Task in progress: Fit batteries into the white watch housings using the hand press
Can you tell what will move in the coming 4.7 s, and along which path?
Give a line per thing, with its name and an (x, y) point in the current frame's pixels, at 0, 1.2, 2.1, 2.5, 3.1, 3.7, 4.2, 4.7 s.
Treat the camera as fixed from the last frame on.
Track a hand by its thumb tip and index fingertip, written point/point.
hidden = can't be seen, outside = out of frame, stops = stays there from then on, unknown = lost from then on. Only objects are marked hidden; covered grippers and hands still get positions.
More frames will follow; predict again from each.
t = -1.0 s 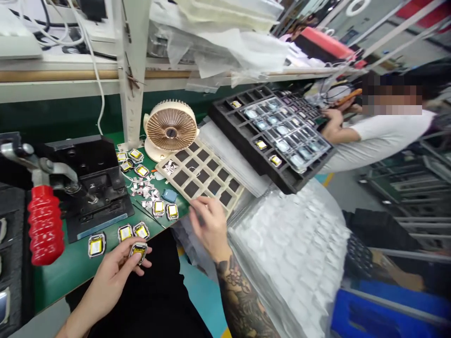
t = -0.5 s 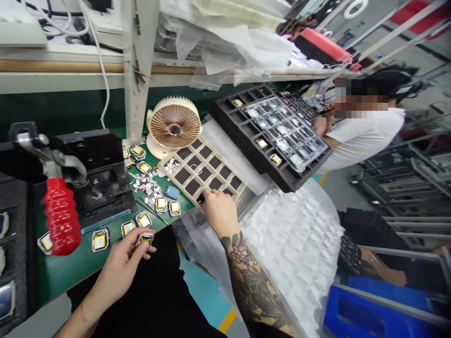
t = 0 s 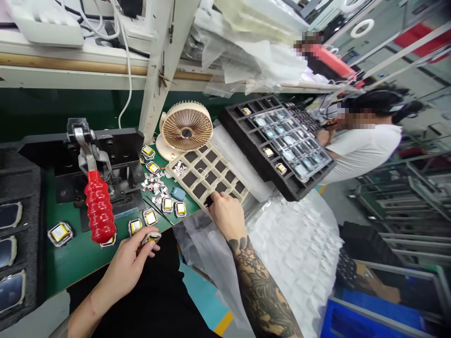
watch housing with yellow battery: (151, 238) (137, 235) (182, 259) (185, 260) (139, 237) (131, 223) (113, 232) (91, 232)
white watch back cover: hidden hidden hidden hidden (150, 241) (124, 222) (108, 230) (86, 231)
red-handled press lever: (100, 208) (100, 208) (100, 208) (100, 208) (100, 208) (100, 208) (100, 208) (143, 90)
left hand: (153, 239)/(158, 231) (141, 233)/(144, 234) (194, 266)/(181, 245) (199, 270)/(187, 243) (148, 245)/(143, 222) (120, 227)/(123, 211) (108, 233)/(111, 223) (96, 235)/(90, 225)
right hand: (215, 203)/(211, 202) (138, 242)/(131, 229) (339, 302)/(329, 286) (342, 318)/(331, 305) (158, 243)/(151, 237) (131, 224)/(126, 209) (123, 220)/(121, 214) (115, 192)/(98, 131)

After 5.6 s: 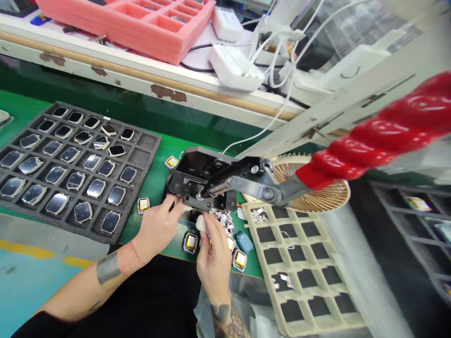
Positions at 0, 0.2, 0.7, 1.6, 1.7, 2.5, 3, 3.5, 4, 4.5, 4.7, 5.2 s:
watch housing with yellow battery: (202, 225) (209, 231) (179, 219) (147, 140) stops
watch housing with yellow battery: (128, 175) (128, 175) (128, 175) (128, 175) (128, 175) (124, 173) (145, 205) (161, 214) (177, 231) (190, 242) (191, 240) hidden
white watch back cover: (202, 223) (208, 229) (179, 216) (147, 139) stops
black tweezers: (215, 247) (215, 247) (215, 247) (215, 247) (215, 247) (242, 256) (243, 240) (243, 240) (258, 285) (236, 260) (226, 258) (269, 278)
left hand: (177, 213)/(184, 205) (178, 210)/(186, 209) (179, 220)/(185, 218) (138, 157)/(129, 157) (137, 161)/(127, 160) (126, 170)/(126, 167) (150, 203)/(154, 194) (168, 218)/(165, 208) (185, 231)/(184, 223) (198, 245)/(200, 230) (197, 244)/(199, 225) (198, 233)/(196, 221)
right hand: (205, 234)/(204, 215) (212, 241)/(212, 221) (193, 230)/(200, 217) (239, 241)/(237, 229) (236, 245)/(233, 234) (259, 265)/(266, 262) (232, 231)/(236, 224) (232, 231)/(230, 230) (228, 259)/(234, 258) (218, 249)/(217, 246) (221, 253)/(219, 250) (272, 279)/(262, 278)

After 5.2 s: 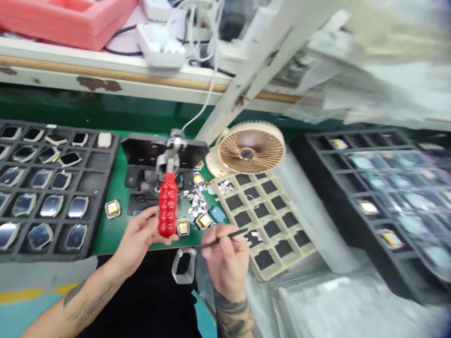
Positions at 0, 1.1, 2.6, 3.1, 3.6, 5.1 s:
watch housing with yellow battery: hidden (160, 235) (161, 236) (162, 237) (166, 237) (179, 266)
black tweezers: (224, 238) (193, 225) stops
left hand: (164, 218)/(166, 208) (164, 235)/(165, 230) (165, 238)/(166, 234) (167, 239)/(169, 243) (169, 239)/(170, 242) unknown
right hand: (229, 238)/(224, 239) (195, 232)/(191, 222) (249, 238)/(245, 238) (169, 235)/(168, 234) (174, 232)/(174, 231) (174, 282)/(179, 251)

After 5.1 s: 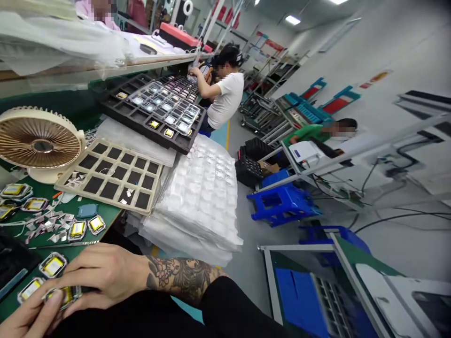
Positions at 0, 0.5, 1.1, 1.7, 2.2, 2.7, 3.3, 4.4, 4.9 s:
watch housing with yellow battery: (63, 297) (73, 280) (83, 262) outside outside outside outside outside outside
white watch back cover: hidden hidden (186, 186) outside outside outside outside outside outside
right hand: (57, 321)/(54, 287) (215, 171)/(217, 167) (193, 184)/(185, 176) (14, 304)/outside outside unknown

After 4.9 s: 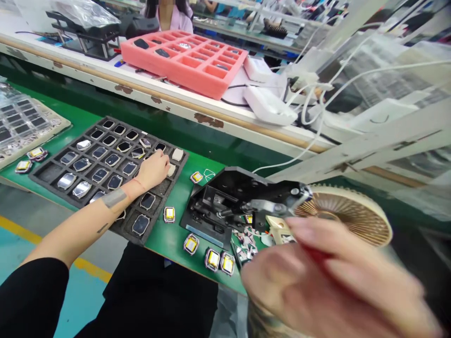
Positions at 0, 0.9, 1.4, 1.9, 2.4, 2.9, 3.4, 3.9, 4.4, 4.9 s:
watch housing with yellow battery: (147, 201) (149, 198) (202, 251) (243, 277) (229, 248) (223, 255) (224, 260) (221, 260) (221, 260) (224, 254)
red-handled press lever: (371, 212) (263, 243) stops
black tweezers: hidden hidden hidden (248, 267) (252, 273) (280, 293) (277, 296) (276, 289) (280, 305) (296, 309)
left hand: (169, 165)/(169, 165) (151, 199)/(144, 201) (203, 255)/(205, 253) (243, 279)/(250, 279) (234, 250)/(233, 242) (234, 260)/(237, 256) (230, 265)/(232, 250) (229, 266)/(230, 247) (230, 268)/(231, 249) (236, 259)/(234, 247)

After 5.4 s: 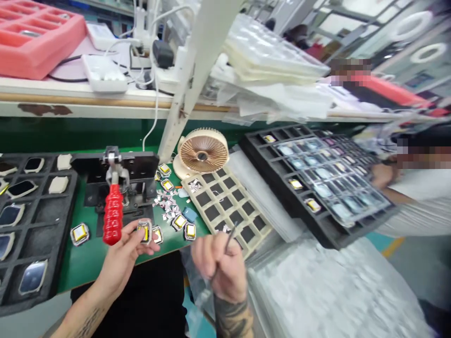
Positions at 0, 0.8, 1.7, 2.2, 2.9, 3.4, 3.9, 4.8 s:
watch housing with yellow battery: (144, 232) (121, 245) (144, 256) (145, 258) (140, 258) (139, 254) (153, 253) (143, 240)
black tweezers: (225, 248) (178, 231) (218, 205) (215, 211) stops
left hand: (149, 228)/(149, 222) (121, 246)/(126, 241) (142, 262)/(148, 250) (143, 262)/(149, 250) (139, 256)/(147, 248) (139, 252)/(145, 246) (152, 251)/(159, 247) (145, 245)/(147, 244)
right hand: (224, 248)/(216, 252) (172, 233)/(167, 225) (215, 217)/(213, 211) (206, 229)/(213, 217) (184, 230)/(181, 221) (209, 223)/(206, 217) (227, 229)/(223, 231) (151, 237)/(145, 235)

